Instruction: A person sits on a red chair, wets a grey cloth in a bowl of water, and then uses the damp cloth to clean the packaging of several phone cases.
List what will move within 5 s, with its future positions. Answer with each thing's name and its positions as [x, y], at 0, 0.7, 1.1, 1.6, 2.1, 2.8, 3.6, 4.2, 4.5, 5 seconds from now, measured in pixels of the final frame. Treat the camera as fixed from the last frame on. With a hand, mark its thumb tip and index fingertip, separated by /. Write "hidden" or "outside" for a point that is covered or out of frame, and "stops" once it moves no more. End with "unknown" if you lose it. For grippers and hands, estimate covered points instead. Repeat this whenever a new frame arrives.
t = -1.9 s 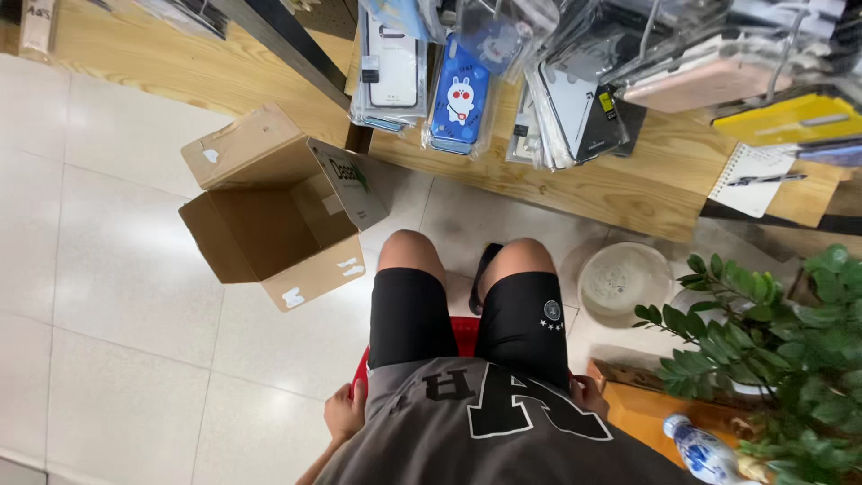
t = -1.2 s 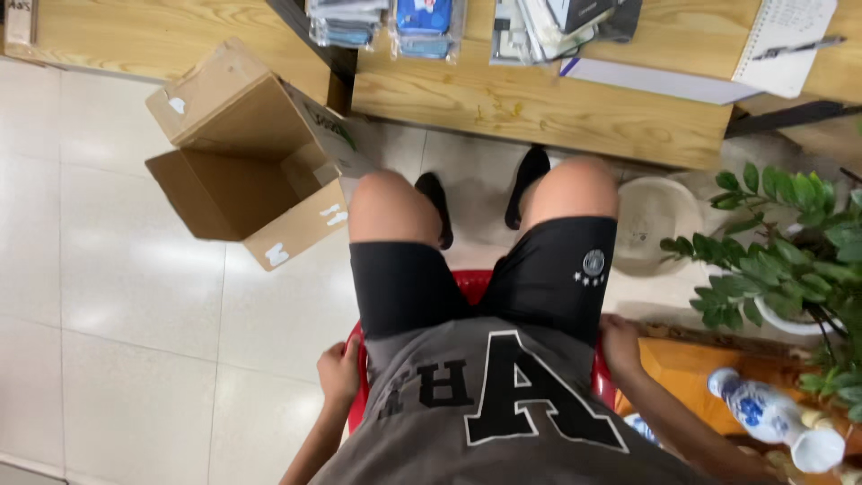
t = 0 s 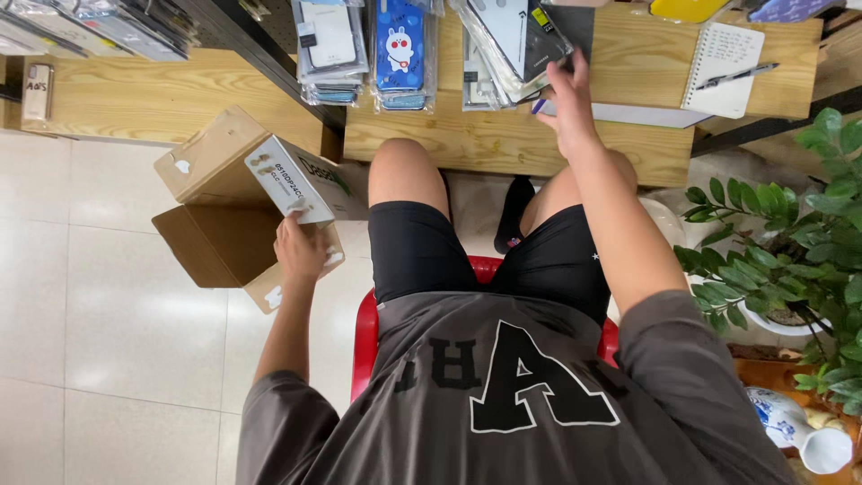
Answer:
grey cloth: [576, 34] [576, 34] [576, 34] [576, 34] [576, 34] [592, 58] [549, 173] [522, 217] [518, 220] [541, 230]
stack of packaged phone cases with black-and-white case on top: [515, 43] [491, 48] [499, 50] [489, 51] [484, 48] [485, 50] [484, 62] stops
left hand: [320, 233]/[301, 216] [372, 195]/[359, 183] [475, 90]/[443, 79] [486, 97]/[453, 73] [481, 94]/[450, 71] [468, 95]/[450, 80] [509, 171]/[544, 175] [526, 231]/[516, 220] [475, 199]/[470, 168] [475, 209]/[459, 202]
right hand: [550, 58]/[576, 43] [506, 73]/[526, 71] [528, 77]/[531, 78] [488, 81]/[513, 65] [499, 84]/[508, 76] [603, 94]/[592, 87] [565, 203]/[563, 187] [528, 207]/[530, 203] [559, 209]/[554, 214] [630, 209]/[619, 220]

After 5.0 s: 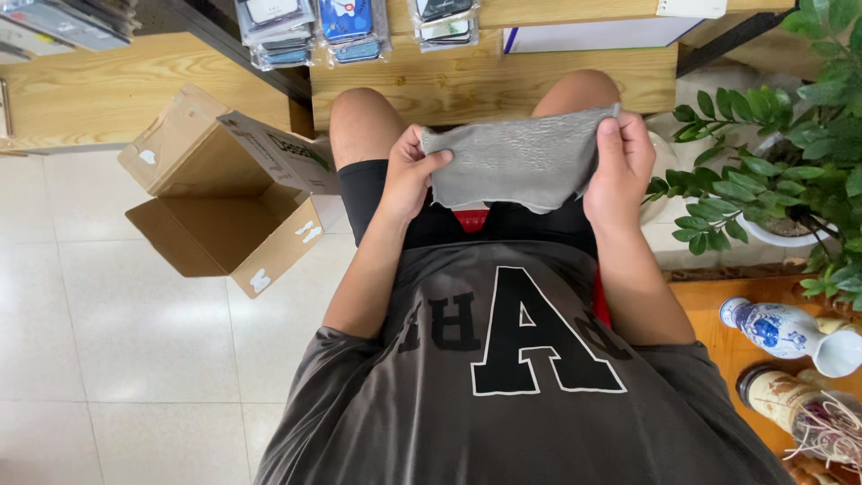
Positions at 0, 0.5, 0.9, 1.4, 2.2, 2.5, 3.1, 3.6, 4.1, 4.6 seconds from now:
grey cloth: [519, 162] [452, 197] [437, 183] [437, 181] [424, 195] [416, 202] [385, 204] [323, 244] [361, 246] [432, 155]
white plastic bowl: [644, 178] [644, 178] [644, 178] [626, 176] [600, 164] [616, 151] [705, 89] [561, 92] [491, 135] [479, 142]
left hand: [451, 155]/[433, 150] [438, 214]/[422, 163] [395, 192]/[383, 159] [402, 189]/[397, 157] [400, 203]/[397, 167] [404, 206]/[402, 170] [376, 201]/[367, 169] [300, 254]/[277, 222] [347, 253]/[316, 219] [425, 138]/[416, 119]
right hand: [609, 126]/[599, 139] [629, 188]/[622, 191] [614, 216]/[606, 230] [604, 207]/[601, 215] [601, 217]/[612, 218] [628, 208]/[640, 211] [738, 187]/[751, 164] [631, 162]/[631, 144] [566, 162]/[564, 147] [554, 164]/[549, 155]

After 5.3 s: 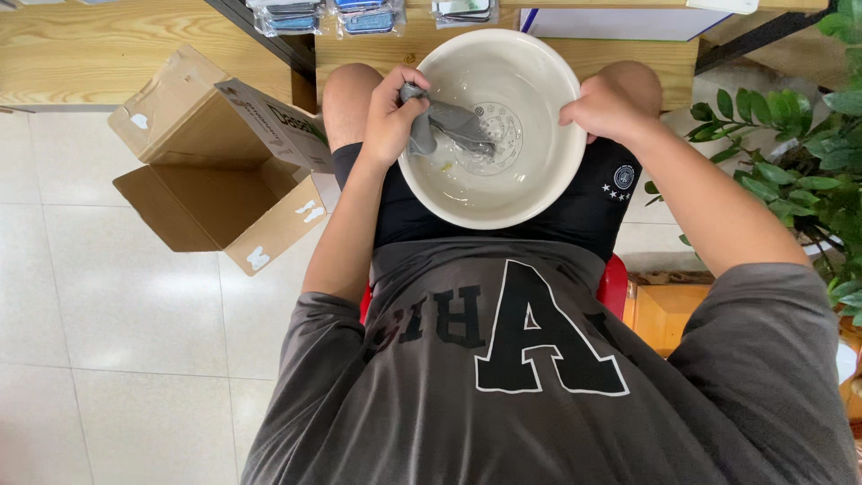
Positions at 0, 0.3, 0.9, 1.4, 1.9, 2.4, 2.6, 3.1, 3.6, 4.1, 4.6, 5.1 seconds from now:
grey cloth: [442, 124] [442, 125] [445, 124] [456, 122] [483, 137] [487, 122] [492, 112] [486, 123] [501, 112] [491, 116] [494, 103] [455, 154]
left hand: [425, 107]/[428, 95] [419, 110]/[423, 95] [448, 129]/[453, 117] [437, 120]/[441, 103] [440, 118]/[441, 111] stops
right hand: [561, 126]/[574, 131] [559, 109]/[582, 89] [448, 148]/[451, 120] [454, 161]/[460, 133] [470, 131]/[490, 126] [476, 151]/[487, 135] [482, 158]/[470, 124] [472, 117]/[495, 124] [492, 150]/[497, 127] [493, 137]/[494, 121] [489, 113]/[509, 121] [461, 200]/[445, 182]

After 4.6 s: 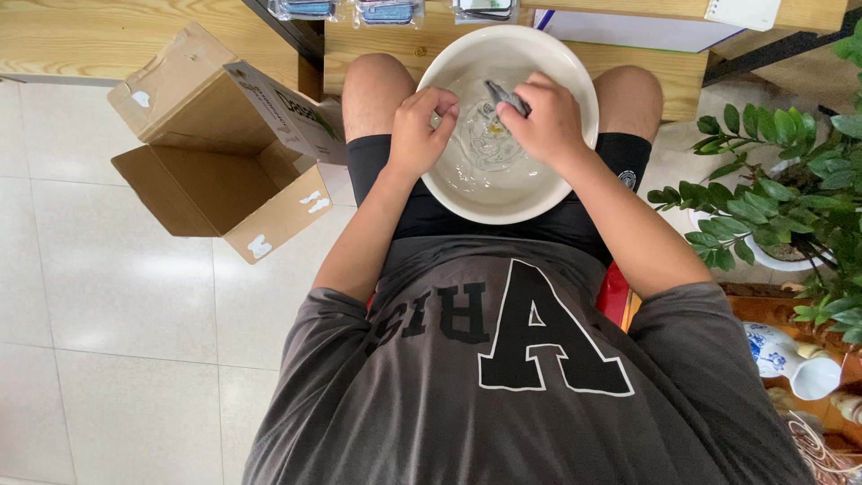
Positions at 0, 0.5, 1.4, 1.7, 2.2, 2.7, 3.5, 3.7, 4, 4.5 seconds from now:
grey cloth: [509, 101] [465, 151] [489, 138] [468, 137] [470, 146] [498, 119] [515, 117] [520, 114] [529, 118] [529, 89]
left hand: [453, 114]/[457, 111] [453, 112]/[458, 110] [453, 114]/[458, 105] [453, 116]/[460, 103] [457, 113]/[464, 104] [459, 142]/[479, 99] [469, 107]/[479, 101] [467, 106]/[466, 116] [473, 124]/[461, 129] [484, 135]/[477, 127]
right hand: [503, 111]/[523, 120] [468, 197]/[453, 178] [473, 136]/[497, 145] [466, 169]/[469, 160] [475, 174]/[456, 157] [515, 110]/[510, 103] [549, 87]/[575, 111] [555, 79]/[581, 104] [549, 74]/[576, 96] [545, 62]/[555, 58]

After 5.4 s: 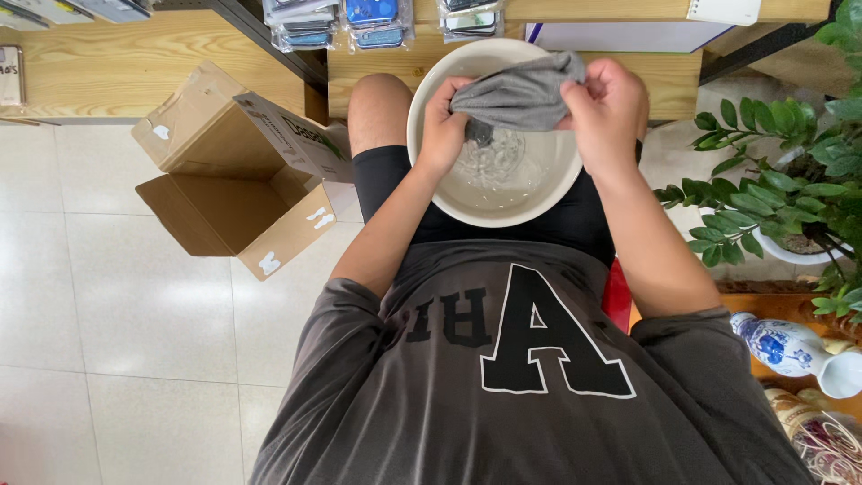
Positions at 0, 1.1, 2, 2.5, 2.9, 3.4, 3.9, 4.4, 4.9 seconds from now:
grey cloth: [519, 94] [497, 113] [496, 156] [488, 150] [490, 143] [493, 142] [490, 146] [489, 142] [487, 138]
left hand: [473, 110]/[481, 97] [494, 128]/[491, 91] [503, 149]/[505, 139] [482, 151]/[487, 149] [482, 157]/[479, 155] [482, 158]/[503, 129] [480, 152]/[484, 145] [480, 159]/[479, 163] [483, 167]/[485, 170]
right hand: [569, 90]/[575, 99] [485, 129]/[505, 84] [477, 194]/[485, 178] [482, 163]/[490, 162] [491, 153]/[497, 144] [475, 166]/[493, 166] [472, 165]/[492, 160] [485, 149]/[502, 155] [494, 136]/[498, 140]

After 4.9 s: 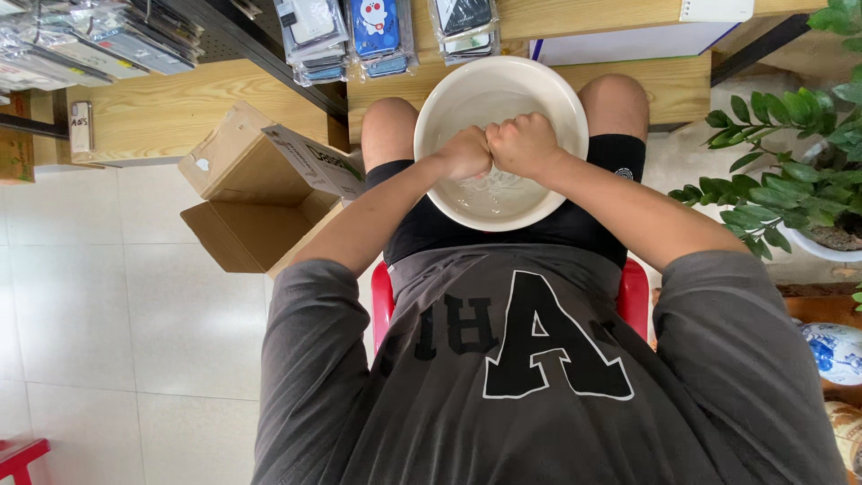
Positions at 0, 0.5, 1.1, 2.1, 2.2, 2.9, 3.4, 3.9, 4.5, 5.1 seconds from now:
grey cloth: [489, 145] [492, 141] [501, 124] [449, 197] [438, 225] [432, 227] [422, 147] [437, 146] [446, 143] [454, 141]
white plastic bowl: [501, 143] [501, 143] [501, 143] [501, 141] [503, 141] [502, 134] [562, 91] [680, 100] [639, 153] [629, 191]
left hand: [487, 173]/[489, 176] [489, 169]/[491, 141] [467, 119]/[466, 88] [450, 167]/[452, 177] [439, 197]/[439, 202] [429, 205]/[435, 198] [418, 111]/[448, 102] [432, 118]/[456, 110] [433, 113]/[451, 119] [444, 121]/[455, 129]
right hand: [495, 143]/[499, 146] [505, 157]/[500, 132] [495, 136]/[490, 111] [529, 87]/[531, 63] [530, 87]/[536, 64] [545, 91]/[543, 80] [659, 84]/[660, 68] [733, 163]/[750, 146] [662, 204]/[681, 189] [649, 221]/[669, 225]

